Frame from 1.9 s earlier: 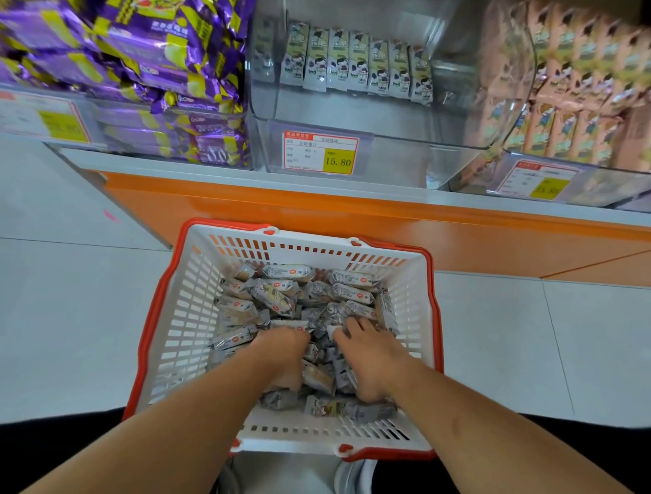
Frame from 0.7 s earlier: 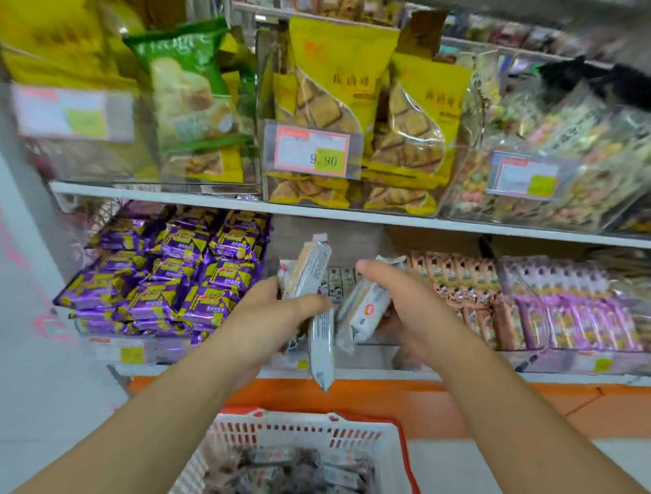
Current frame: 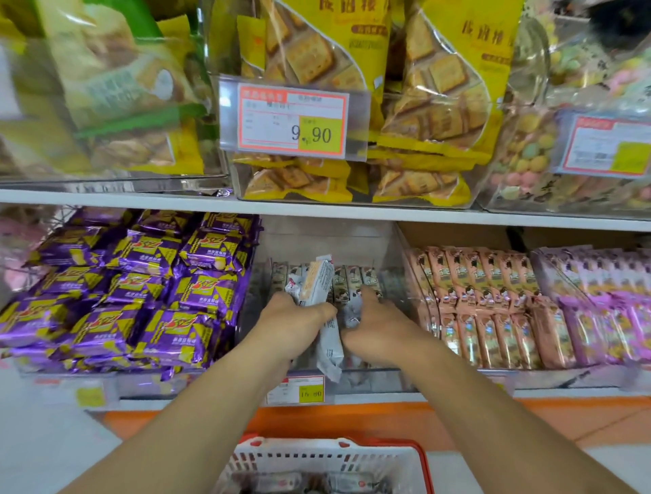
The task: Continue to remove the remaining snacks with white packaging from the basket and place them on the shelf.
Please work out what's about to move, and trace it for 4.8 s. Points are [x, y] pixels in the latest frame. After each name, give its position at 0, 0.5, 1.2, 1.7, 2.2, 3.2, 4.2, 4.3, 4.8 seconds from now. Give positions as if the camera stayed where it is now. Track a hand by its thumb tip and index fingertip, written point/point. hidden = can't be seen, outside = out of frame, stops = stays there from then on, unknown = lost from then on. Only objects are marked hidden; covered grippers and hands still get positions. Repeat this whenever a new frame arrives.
white snack packet: [315, 285] [309, 275] [306, 314] [304, 302] [270, 324] stops
white snack packet: hidden hidden hidden hidden hidden [318, 321] [318, 300] [319, 310] [303, 318]
left hand: [331, 305]/[314, 303] [338, 297]/[316, 292] [304, 281]/[322, 293] [298, 292]/[303, 301] [295, 390]/[287, 330] [310, 387]/[299, 372] [299, 326]/[311, 302] [300, 328]/[311, 293] [301, 349]/[303, 348]
right hand: [328, 335]/[354, 296] [302, 346]/[319, 250] [347, 341]/[329, 291] [300, 321]/[303, 313] [285, 327]/[285, 330] [329, 336]/[327, 311] [346, 314]/[314, 261] [342, 322]/[310, 289] [307, 339]/[336, 340]

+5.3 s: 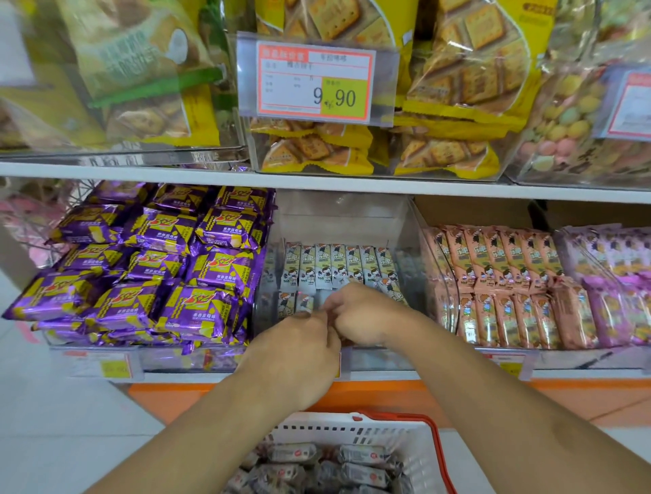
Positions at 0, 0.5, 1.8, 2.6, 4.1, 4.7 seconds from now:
white snack packet: hidden [355, 296] [335, 293] [320, 305] stops
white snack packet: hidden hidden hidden hidden [345, 282] [344, 305]
left hand: [317, 319]/[313, 322] [344, 332]/[329, 328] [319, 296]/[314, 272] [368, 334]/[331, 355] [335, 301]/[346, 305] [340, 325]/[326, 348]
right hand: [340, 326]/[322, 328] [361, 316]/[370, 299] [338, 288]/[346, 290] [352, 311]/[334, 312] [373, 285]/[329, 245] [344, 321]/[364, 323]

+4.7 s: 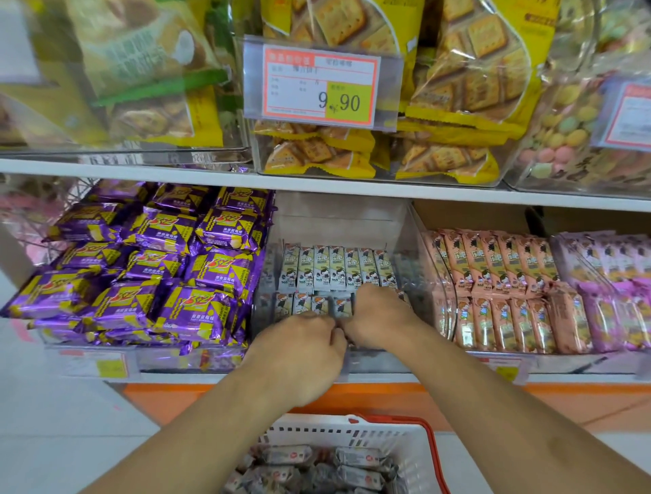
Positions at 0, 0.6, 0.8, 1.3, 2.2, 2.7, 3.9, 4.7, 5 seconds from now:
white snack packet: hidden hidden hidden [344, 275] [363, 290] [356, 316] stops
white snack packet: hidden hidden hidden [396, 331] [396, 331] [396, 331] [370, 307] [371, 316] [368, 311]
left hand: [338, 327]/[324, 350] [340, 328]/[332, 339] [345, 328]/[328, 351] [338, 296]/[332, 315] [335, 307]/[338, 313] [346, 324]/[340, 346] [341, 323]/[330, 329] [335, 328]/[329, 322] [339, 329]/[329, 321]
right hand: [342, 323]/[362, 326] [382, 316]/[384, 312] [368, 325]/[377, 316] [355, 278]/[343, 276] [357, 310]/[372, 281] [394, 295]/[378, 290] [381, 319]/[383, 322] [386, 324]/[375, 309] [378, 325]/[360, 299]

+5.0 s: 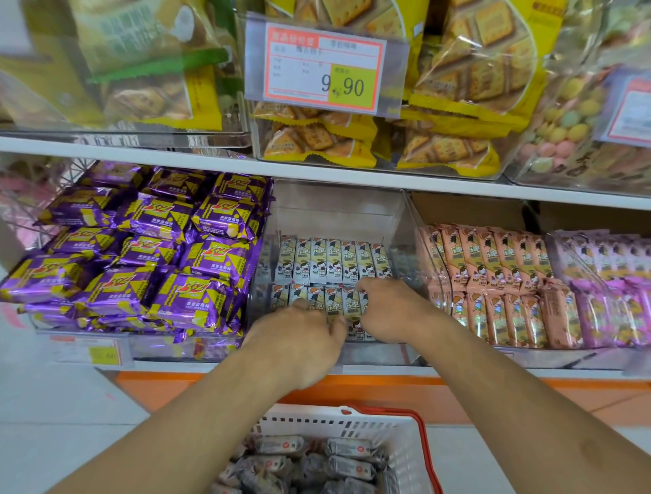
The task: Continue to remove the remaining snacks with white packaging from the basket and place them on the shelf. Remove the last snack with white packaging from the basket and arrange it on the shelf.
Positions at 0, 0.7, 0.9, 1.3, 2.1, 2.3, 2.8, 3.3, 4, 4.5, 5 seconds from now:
white snack packet: [364, 304] [369, 316] stops
white snack packet: hidden hidden hidden hidden hidden hidden hidden [380, 472] [383, 305] hidden hidden
white snack packet: hidden hidden hidden hidden hidden hidden hidden [337, 436] [329, 293] [340, 293] [340, 297]
white snack packet: hidden hidden hidden hidden hidden hidden hidden hidden [310, 259] [319, 264] [317, 270]
white snack packet: hidden hidden hidden hidden hidden hidden hidden [278, 434] [285, 294] [304, 295] [302, 297]
left hand: [335, 320]/[325, 312] [323, 351]/[345, 335] [302, 430]/[318, 427] outside outside outside outside [327, 359]/[323, 361] [342, 307]/[332, 290] [352, 317]/[336, 296] [352, 318]/[339, 297]
right hand: [373, 318]/[356, 291] [395, 331]/[359, 345] [386, 423]/[355, 439] outside outside outside outside [396, 475]/[353, 393] [398, 290]/[394, 259] [389, 306]/[394, 260] [377, 322]/[380, 322]

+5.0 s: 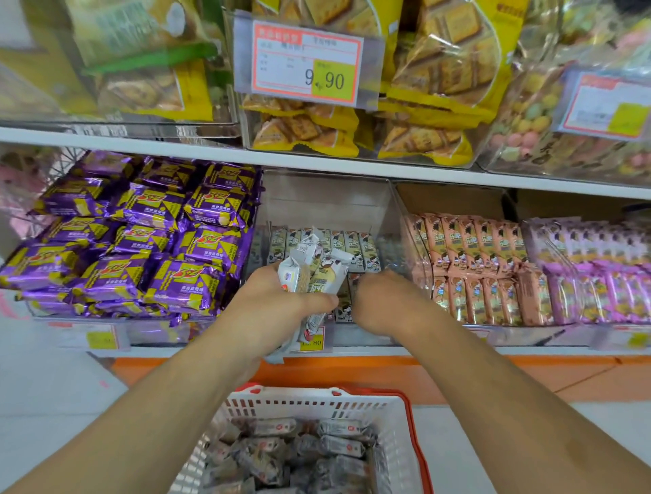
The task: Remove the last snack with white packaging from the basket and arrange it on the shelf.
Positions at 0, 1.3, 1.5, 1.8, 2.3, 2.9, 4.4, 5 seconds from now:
white snack packet: [328, 280] [357, 255] [346, 263] [336, 271] [356, 251] [371, 236] hidden hidden
white snack packet: [306, 255] [295, 241] [286, 235] [289, 233] [295, 244] [300, 241] [340, 261] [338, 237]
white snack packet: [292, 280] [278, 267] [271, 261] [271, 259] [276, 264] [280, 261] [283, 258] [287, 257]
left hand: [339, 299]/[327, 280] [321, 265]/[322, 257] [318, 255]/[314, 250] [318, 255]/[315, 249] [312, 272]/[312, 265] [317, 267]/[315, 268] [320, 254]/[325, 258] [321, 258]/[320, 265]
right hand: [364, 305]/[367, 305] [357, 252]/[363, 247] [352, 269]/[366, 258] [341, 285]/[352, 271] [364, 261]/[350, 235] [350, 285]/[361, 261] [353, 274]/[338, 246] [348, 258]/[342, 228]

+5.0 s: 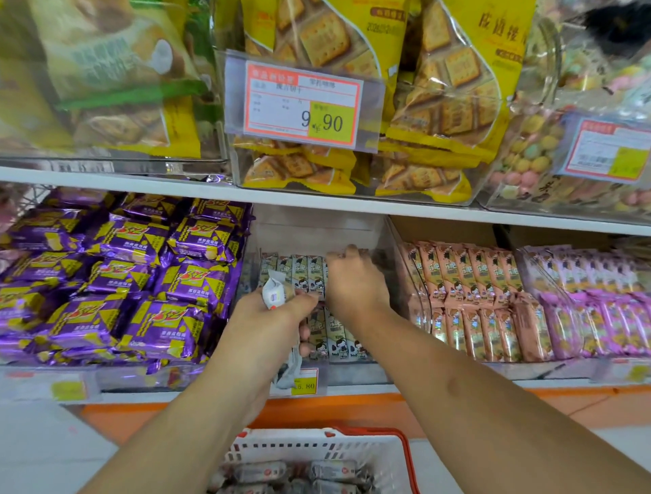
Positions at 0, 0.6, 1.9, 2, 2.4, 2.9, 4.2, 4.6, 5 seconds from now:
white snack packet: [331, 267] hidden [353, 263] stops
white snack packet: [278, 294] [296, 323] [306, 297] [311, 290] [313, 260] [326, 268] [338, 271] stops
left hand: [314, 294]/[314, 303] [297, 264]/[316, 291] [293, 293]/[304, 299] [299, 292]/[320, 295] [312, 307]/[318, 311] [305, 324]/[309, 316] outside outside/[247, 483] outside/[254, 487]
right hand: [342, 289]/[335, 257] [357, 312]/[328, 272] [296, 315]/[314, 295] [289, 312]/[315, 296] [316, 271]/[318, 250] [327, 288]/[323, 253] outside/[335, 482] outside/[336, 476] outside/[330, 492]

